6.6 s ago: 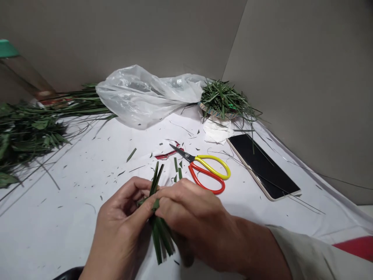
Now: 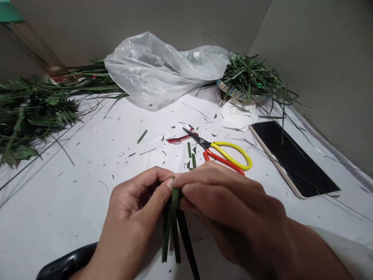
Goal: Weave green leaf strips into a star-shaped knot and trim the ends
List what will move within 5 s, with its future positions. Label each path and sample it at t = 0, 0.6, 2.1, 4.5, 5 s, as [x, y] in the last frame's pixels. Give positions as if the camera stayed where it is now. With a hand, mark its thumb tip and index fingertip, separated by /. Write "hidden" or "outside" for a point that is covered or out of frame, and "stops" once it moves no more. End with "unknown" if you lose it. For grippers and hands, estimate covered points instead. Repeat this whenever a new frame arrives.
woven green leaf knot: [174, 196] [169, 197] [183, 191] [173, 205] [174, 188]
right hand: [194, 197]/[180, 212] [185, 211]/[168, 225] [199, 159]/[195, 167] [195, 193]/[194, 216] [169, 195]/[176, 186]

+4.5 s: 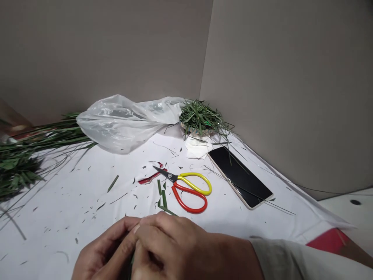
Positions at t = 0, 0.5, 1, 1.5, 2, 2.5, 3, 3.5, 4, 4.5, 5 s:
woven green leaf knot: [133, 257] [131, 239] [129, 220] [129, 225] [150, 229] [151, 231] [123, 215] [116, 218] [119, 220] [101, 212] [90, 201]
wooden-handled awl: hidden hidden [180, 190] [182, 175] [183, 166] stops
right hand: [154, 238]/[153, 263] [130, 247]/[141, 235] [175, 178]/[161, 176] [174, 166]/[172, 155] [147, 217]/[143, 221] [141, 213]/[156, 222] [99, 204]/[126, 210] [20, 206]/[26, 190] outside unknown

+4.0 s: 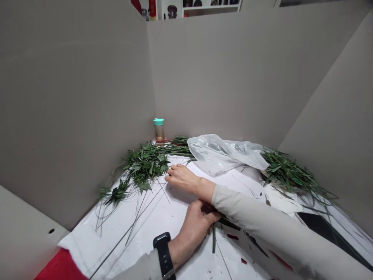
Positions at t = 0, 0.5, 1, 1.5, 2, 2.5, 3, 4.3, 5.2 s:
woven green leaf knot: [217, 221] [210, 208] [215, 198] [226, 214] [240, 245] stops
red and yellow scissors: [271, 234] [271, 234] [271, 234] [271, 234] [271, 234] [271, 234] [271, 234] [287, 211] [322, 216]
black smartphone-length thin leaf strand: [140, 216] hidden hidden outside [369, 244] [265, 217] [258, 214] outside outside
left hand: [220, 206]/[218, 209] [214, 198]/[214, 202] [224, 193]/[221, 194] [248, 219]/[237, 217] [255, 193]/[250, 189] [222, 165]/[220, 169] [208, 157]/[208, 160] [273, 180]/[272, 188] [315, 206]/[303, 195]
right hand: [165, 185]/[162, 177] [203, 140]/[200, 148] [279, 197]/[266, 170] [294, 207]/[287, 194] [289, 220]/[274, 208] outside outside [281, 209]/[277, 206] [311, 218]/[300, 199]

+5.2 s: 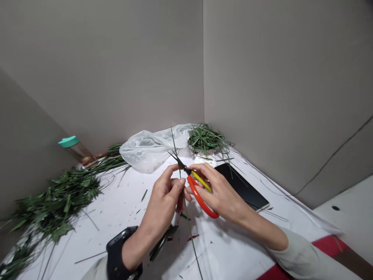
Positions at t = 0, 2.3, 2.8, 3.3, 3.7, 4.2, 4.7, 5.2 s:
red and yellow scissors: [194, 180] [197, 188] [197, 188] [194, 181] [200, 170] [200, 175] [205, 172] [199, 176]
black smartphone-length thin leaf strand: [184, 198] [115, 212] [137, 209] [155, 203] [164, 199] [178, 212] [182, 212] [141, 210]
right hand: [191, 185]/[186, 171] [187, 261]/[191, 260] [172, 238]/[180, 245] [196, 188]/[196, 180] [193, 172]/[195, 163] [191, 182]/[192, 169] [194, 170]/[193, 171] [195, 183]/[196, 174]

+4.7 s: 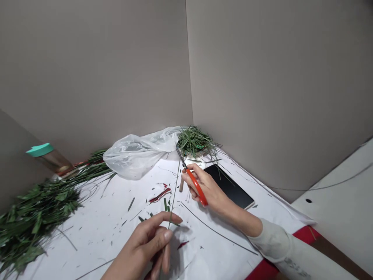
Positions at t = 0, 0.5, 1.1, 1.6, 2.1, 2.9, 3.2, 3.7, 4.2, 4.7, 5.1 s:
woven green leaf knot: [155, 243] [155, 243] [155, 243] [155, 243] [155, 243] [158, 242] [156, 232] [139, 230] [155, 209] [147, 227] [147, 232]
red and yellow scissors: [191, 177] [187, 181] [176, 190] stops
black smartphone-length thin leaf strand: [170, 220] [124, 224] [99, 227] [102, 230] [106, 225] hidden hidden hidden hidden hidden hidden
thin split leaf strand: [216, 232] [216, 232] [191, 225] [156, 177] hidden hidden [195, 219] [179, 225] [154, 234] [114, 248] [122, 246]
left hand: [176, 223]/[181, 223] [131, 195]/[134, 191] [104, 198]/[109, 195] [105, 204]/[110, 201] [105, 201]/[108, 201] [154, 239]/[147, 243] [152, 236]/[149, 240] [131, 225]/[133, 232] [136, 230]/[147, 219] [154, 223]/[152, 219] [154, 223]/[153, 220]
right hand: [182, 175]/[182, 175] [185, 187]/[185, 178] [193, 226]/[193, 216] [162, 174]/[164, 168] [129, 214]/[127, 206] [158, 205]/[161, 204] [164, 225]/[165, 215] [143, 222]/[153, 229] [156, 201]/[160, 207] [154, 213]/[159, 223] [156, 218]/[158, 226]

